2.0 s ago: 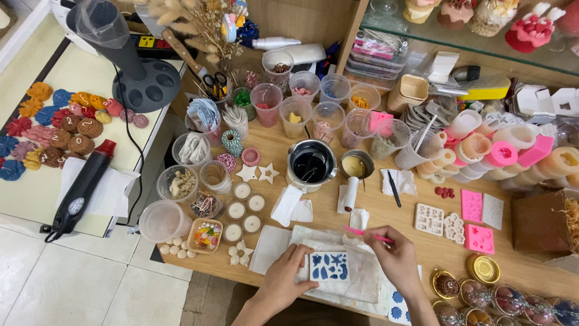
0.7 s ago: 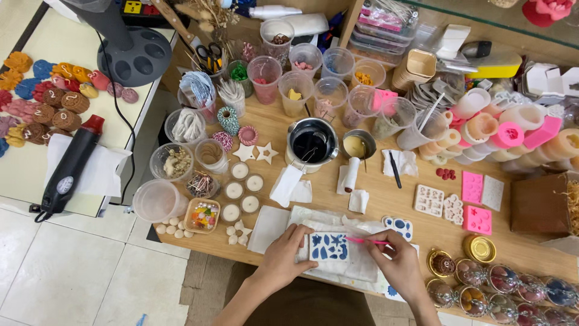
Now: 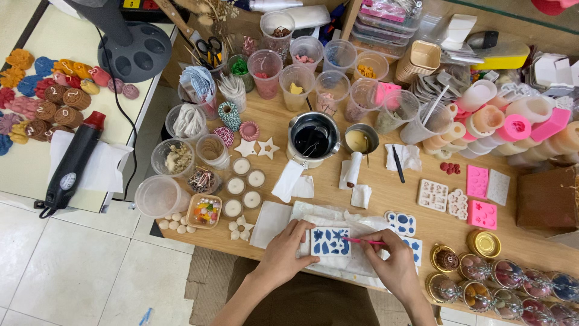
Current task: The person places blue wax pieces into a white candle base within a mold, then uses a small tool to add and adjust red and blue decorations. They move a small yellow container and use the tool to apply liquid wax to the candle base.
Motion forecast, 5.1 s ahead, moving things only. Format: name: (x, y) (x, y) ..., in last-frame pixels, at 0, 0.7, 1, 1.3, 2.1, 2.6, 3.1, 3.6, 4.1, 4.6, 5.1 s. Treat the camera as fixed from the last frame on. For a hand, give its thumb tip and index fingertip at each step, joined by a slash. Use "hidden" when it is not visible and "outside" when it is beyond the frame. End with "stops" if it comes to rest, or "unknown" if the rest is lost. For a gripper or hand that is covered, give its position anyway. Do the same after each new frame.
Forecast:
small pink plastic spatula: (364, 241) (366, 193) (351, 139) (344, 142) (362, 230) (360, 232) (362, 234) (365, 174) (339, 138) (374, 194) (369, 240)
left hand: (317, 262)/(311, 229) (316, 264)/(310, 231) (315, 264)/(310, 231) (315, 265)/(310, 232) (314, 259)/(313, 228) (314, 258)/(317, 226) (315, 258)/(317, 226) (312, 259)/(315, 228) (310, 261)/(312, 229) (312, 261)/(309, 230) (335, 281)/(313, 249)
right hand: (365, 246)/(366, 239) (368, 196)/(366, 194) (349, 139)/(350, 136) (352, 150)/(352, 147) (365, 233)/(364, 226) (366, 234)/(364, 226) (365, 237)/(361, 230) (370, 176)/(369, 173) (347, 144)/(344, 141) (380, 198)/(380, 194) (371, 243)/(371, 238)

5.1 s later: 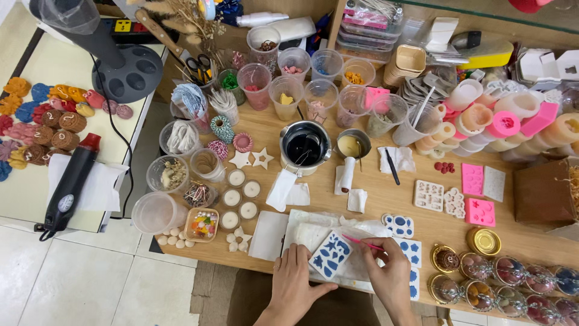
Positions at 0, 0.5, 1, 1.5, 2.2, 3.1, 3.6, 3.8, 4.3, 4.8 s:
white silicone mold with blue sea shapes: (330, 254) (344, 250) (346, 249) (346, 249) (346, 248) (325, 255) (326, 253) (327, 245) (328, 241) (330, 238)
small pink plastic spatula: (364, 244) (363, 242) (361, 243) (360, 243) (369, 242) (329, 148) (359, 156) (367, 195) (372, 238) (373, 240)
left hand: (332, 287)/(309, 256) (342, 275)/(326, 267) (339, 274)/(329, 267) (339, 274)/(330, 266) (340, 273)/(329, 264) (330, 276)/(298, 243) (318, 279)/(306, 245) (313, 266)/(306, 231) (312, 265)/(307, 219) (313, 260)/(312, 222)
right hand: (366, 246)/(366, 242) (364, 244)/(365, 241) (361, 244)/(361, 242) (359, 246)/(361, 243) (370, 244)/(370, 242) (342, 159)/(331, 149) (365, 161)/(365, 154) (370, 198)/(367, 194) (378, 243)/(376, 240) (377, 244)/(375, 239)

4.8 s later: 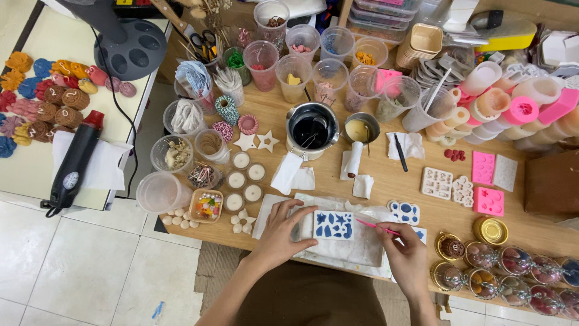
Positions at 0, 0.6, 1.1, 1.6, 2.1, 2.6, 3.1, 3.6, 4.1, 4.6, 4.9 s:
white silicone mold with blue sea shapes: (333, 225) (331, 225) (330, 224) (332, 222) (337, 238) stops
left hand: (315, 246)/(315, 208) (312, 246)/(314, 214) (308, 237)/(320, 205) (309, 232)/(323, 200) (335, 268)/(312, 236) (330, 264)/(317, 248) stops
right hand: (381, 232)/(379, 227) (387, 231)/(385, 226) (375, 228)/(372, 220) (371, 229)/(368, 221) (377, 241)/(378, 238) (375, 232)/(376, 227) (375, 233)/(376, 228) (373, 233)/(375, 228) stops

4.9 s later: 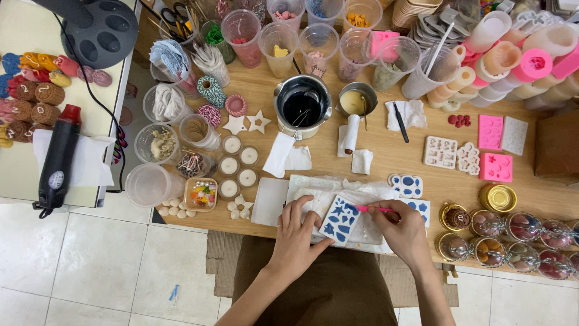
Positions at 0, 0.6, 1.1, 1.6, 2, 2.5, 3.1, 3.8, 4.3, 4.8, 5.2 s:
small pink plastic spatula: (373, 209) (373, 212) (373, 211) (370, 209) (375, 208) (374, 206) (380, 206) (382, 205) (376, 205) (366, 143) (321, 111)
left hand: (330, 241)/(316, 227) (330, 242)/(315, 228) (333, 245)/(318, 225) (352, 224)/(346, 198) (356, 207)/(352, 202) (356, 201)/(352, 200) (312, 116)/(309, 114) (308, 178)/(305, 166) (336, 248)/(321, 203) (351, 253)/(324, 200) (321, 217)/(318, 197)
right hand: (374, 211)/(374, 207) (374, 212)/(372, 209) (374, 211)/(372, 210) (376, 211)/(374, 208) (378, 208)/(376, 207) (379, 207)/(377, 206) (387, 208)/(384, 206) (386, 208)/(386, 205) (379, 208)/(379, 205) (366, 147)/(367, 142) (328, 119)/(326, 115)

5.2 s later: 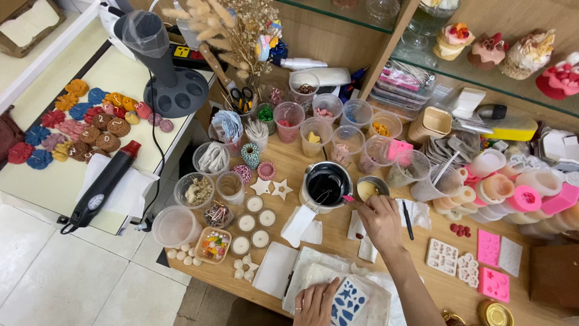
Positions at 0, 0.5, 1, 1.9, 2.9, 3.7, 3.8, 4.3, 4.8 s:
small pink plastic spatula: (352, 199) (356, 209) (381, 280) (385, 294) (383, 294) (389, 295) (390, 298) (384, 293) (382, 294)
left hand: (333, 300)/(332, 277) (329, 301)/(330, 282) outside/(335, 275) (336, 320)/(340, 267) (336, 319)/(339, 267) (338, 318)/(338, 266) (341, 322)/(338, 268) outside/(336, 273) outside/(335, 273)
right hand: (357, 207)/(355, 204) (363, 217)/(363, 212) (386, 284)/(383, 280) (387, 298)/(386, 291) (386, 299)/(385, 291) (393, 300)/(392, 296) (392, 301)/(392, 297) (384, 296)/(384, 291) (383, 297)/(383, 291)

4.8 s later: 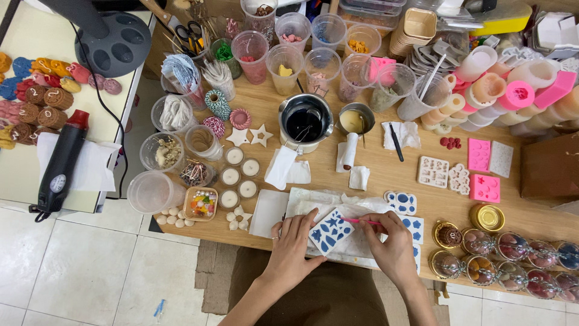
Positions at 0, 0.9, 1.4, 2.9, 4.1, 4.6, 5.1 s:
white silicone mold with blue sea shapes: (331, 231) (330, 230) (330, 226) (332, 229) (326, 225) (294, 166) (285, 103)
small pink plastic spatula: (363, 221) (363, 221) (366, 224) (363, 228) (367, 221) (350, 182) (320, 115)
left hand: (323, 261)/(313, 211) (325, 260)/(313, 209) (322, 253)/(315, 199) (331, 260)/(316, 207) (318, 249)/(320, 210) (297, 191)/(284, 153) (294, 121)/(274, 86)
right hand: (364, 224)/(364, 219) (365, 223)/(365, 218) (368, 224)/(366, 222) (362, 230)/(363, 228) (370, 224)/(365, 224) (352, 183)/(351, 180) (321, 115)/(320, 115)

